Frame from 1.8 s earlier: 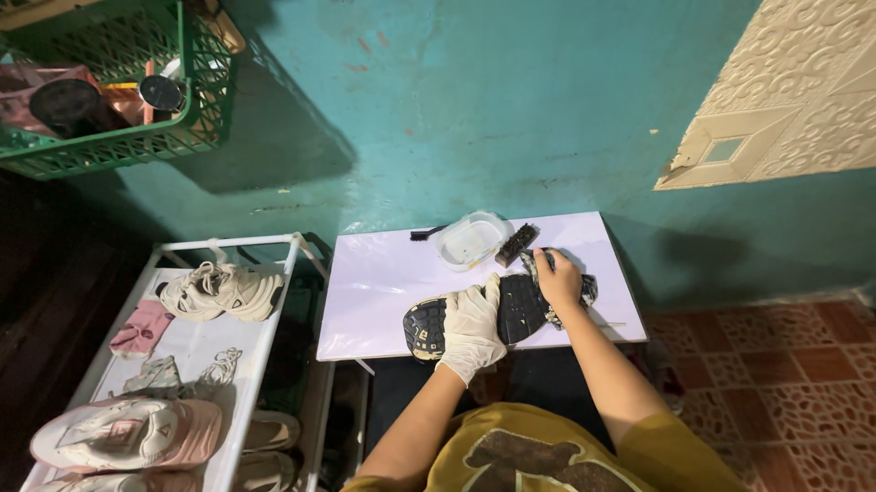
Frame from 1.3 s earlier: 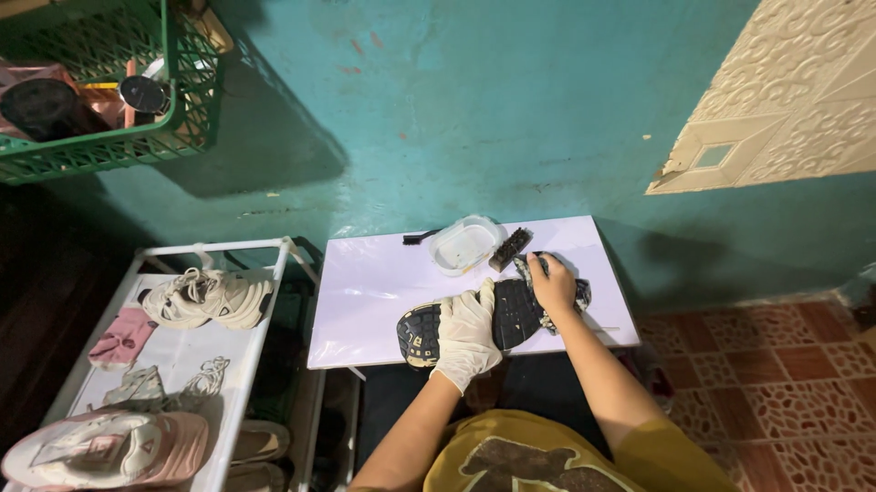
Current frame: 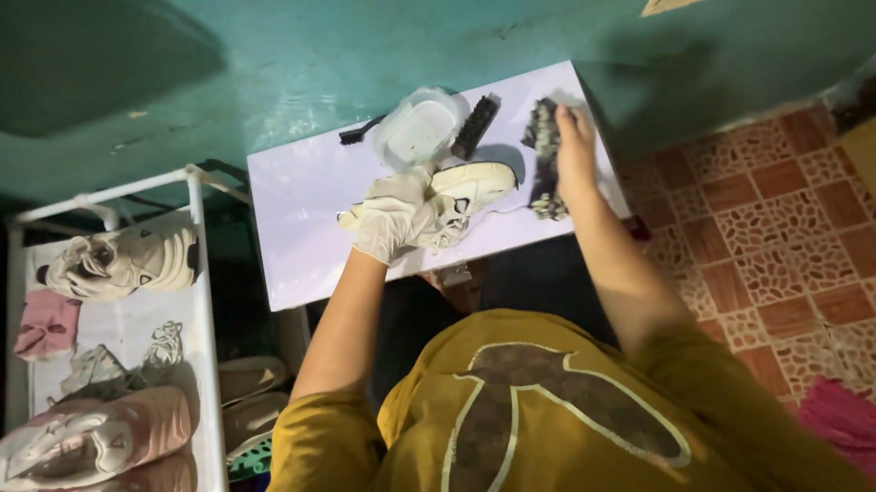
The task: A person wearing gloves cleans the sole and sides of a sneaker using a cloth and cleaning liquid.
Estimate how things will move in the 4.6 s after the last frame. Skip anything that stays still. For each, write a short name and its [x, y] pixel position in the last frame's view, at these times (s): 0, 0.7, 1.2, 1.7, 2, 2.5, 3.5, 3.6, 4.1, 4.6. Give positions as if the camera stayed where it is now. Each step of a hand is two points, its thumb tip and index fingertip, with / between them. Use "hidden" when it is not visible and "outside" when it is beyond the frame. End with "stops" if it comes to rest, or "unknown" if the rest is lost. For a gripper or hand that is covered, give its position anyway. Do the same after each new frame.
white sneaker with black sole: [435, 204] [440, 198] [445, 205] [457, 202] [457, 205] [462, 196] [462, 194] [462, 194] [465, 196] [460, 203]
dark patterned cloth: [546, 157] [519, 145] [533, 139] [515, 126] [507, 147] [523, 160] [527, 139] [534, 136] [548, 139] [532, 144]
left hand: [449, 208]/[429, 194] [457, 193]/[441, 165] [433, 196]/[418, 166] [423, 192]/[413, 182] [424, 194]/[411, 184] [425, 198]/[411, 187] [413, 196]/[403, 190] [412, 196]/[402, 190] [413, 195]/[403, 186] [412, 204]/[401, 192]
right hand: [557, 105]/[561, 103] [544, 113]/[534, 124] [491, 121]/[502, 128] [466, 127]/[475, 124] [467, 116]/[485, 143] [505, 109]/[505, 108] [543, 85]/[538, 89] [555, 78]/[550, 83] [536, 75]/[540, 74] [551, 91]/[548, 94]

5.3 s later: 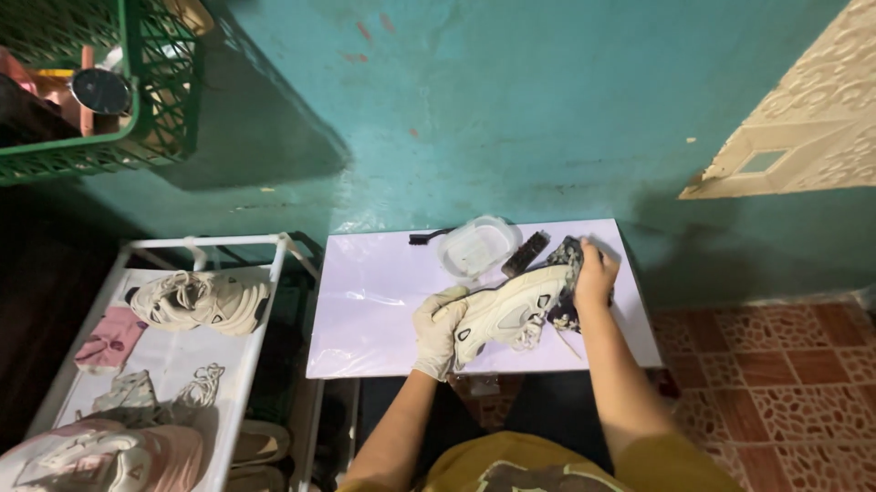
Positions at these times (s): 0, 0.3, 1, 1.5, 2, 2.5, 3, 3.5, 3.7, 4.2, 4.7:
dark patterned cloth: [568, 279] [577, 271] [571, 281] [570, 271] [572, 267] [591, 264] [568, 259] [565, 267] [565, 268] [563, 275] [582, 267]
right hand: [584, 237]/[585, 239] [602, 231]/[598, 230] [595, 254]/[589, 253] [593, 231]/[591, 231] [594, 228]/[590, 230] [614, 232]/[605, 243] [550, 234]/[553, 249] [575, 226]/[573, 230] [581, 224]/[579, 227] [575, 229]/[573, 229] [606, 224]/[602, 224]

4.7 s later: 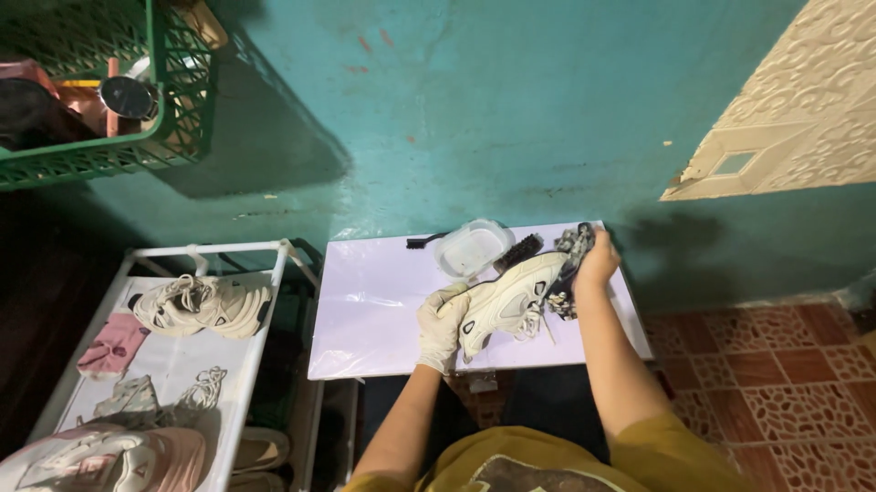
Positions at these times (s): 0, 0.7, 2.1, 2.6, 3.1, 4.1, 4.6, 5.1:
dark patterned cloth: [572, 264] [556, 267] [563, 263] [565, 265] [575, 256] [615, 239] [567, 269] [592, 251]
right hand: [594, 221]/[590, 222] [535, 222]/[544, 241] [576, 225]/[578, 226] [563, 222]/[565, 225] [592, 221]/[586, 228] [643, 203]/[635, 207] [569, 239]/[562, 239] [609, 215]/[601, 212]

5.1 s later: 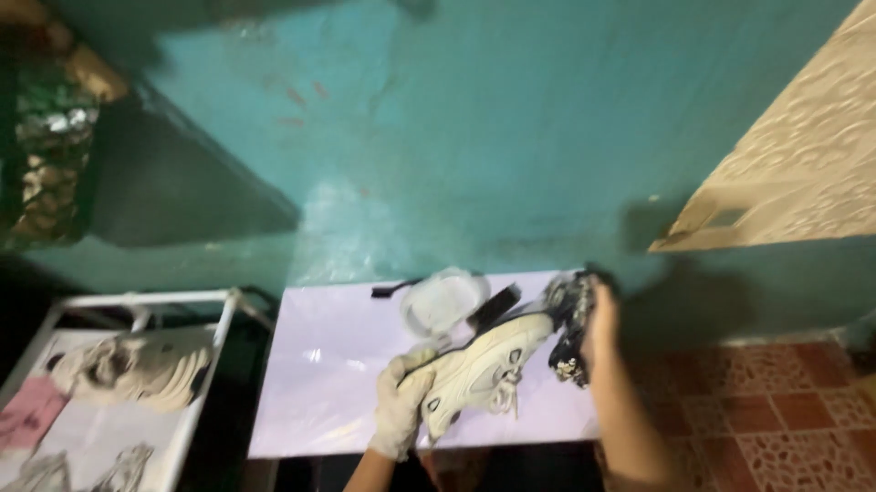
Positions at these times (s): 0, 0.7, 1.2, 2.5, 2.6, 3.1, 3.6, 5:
white sneaker with black sole: [479, 366] [471, 381] [471, 381] [471, 381] [471, 381] [471, 381] [471, 381] [474, 341]
dark patterned cloth: [572, 323] [531, 352] [533, 353] [528, 349] [533, 350] [539, 352] [535, 348] [601, 276]
clear plastic container: [445, 302] [442, 304] [432, 313] [321, 318] stops
wide black scrub brush: [494, 306] [494, 306] [494, 306] [494, 306] [494, 306] [503, 305] [403, 305] [393, 316]
left hand: [432, 377]/[429, 361] [410, 316]/[398, 307] [389, 321]/[384, 312] [352, 364]/[354, 341] [424, 400]/[416, 345] [492, 329]/[493, 300] [415, 349]/[401, 292] [413, 344]/[422, 336]
right hand: [590, 284]/[582, 277] [528, 309]/[529, 319] [531, 307]/[530, 318] [531, 301]/[531, 313] [537, 305]/[534, 315] [547, 312]/[540, 322] [541, 303]/[538, 315] [639, 223]/[636, 235]

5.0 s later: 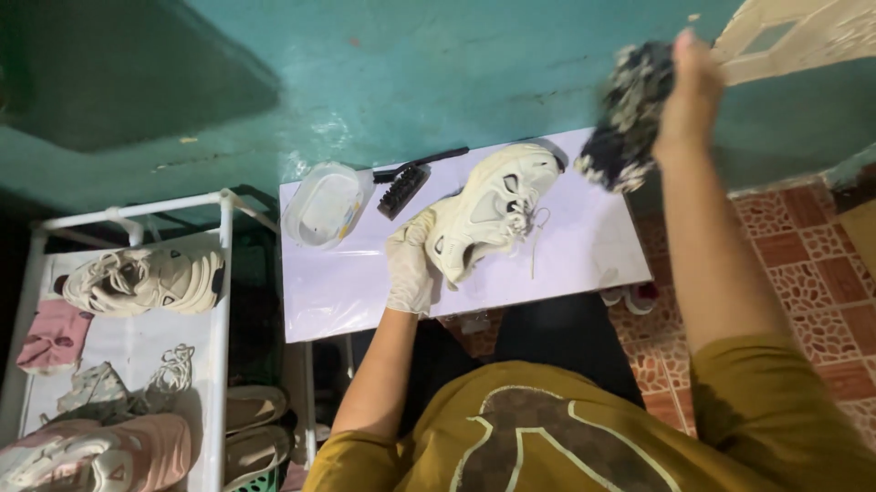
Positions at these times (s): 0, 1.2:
white sneaker with black sole: [493, 205] [469, 211]
dark patterned cloth: [628, 116] [607, 212]
left hand: [433, 212]/[440, 205] [413, 224]/[425, 222]
right hand: [680, 42]/[672, 60] [622, 147]/[615, 152]

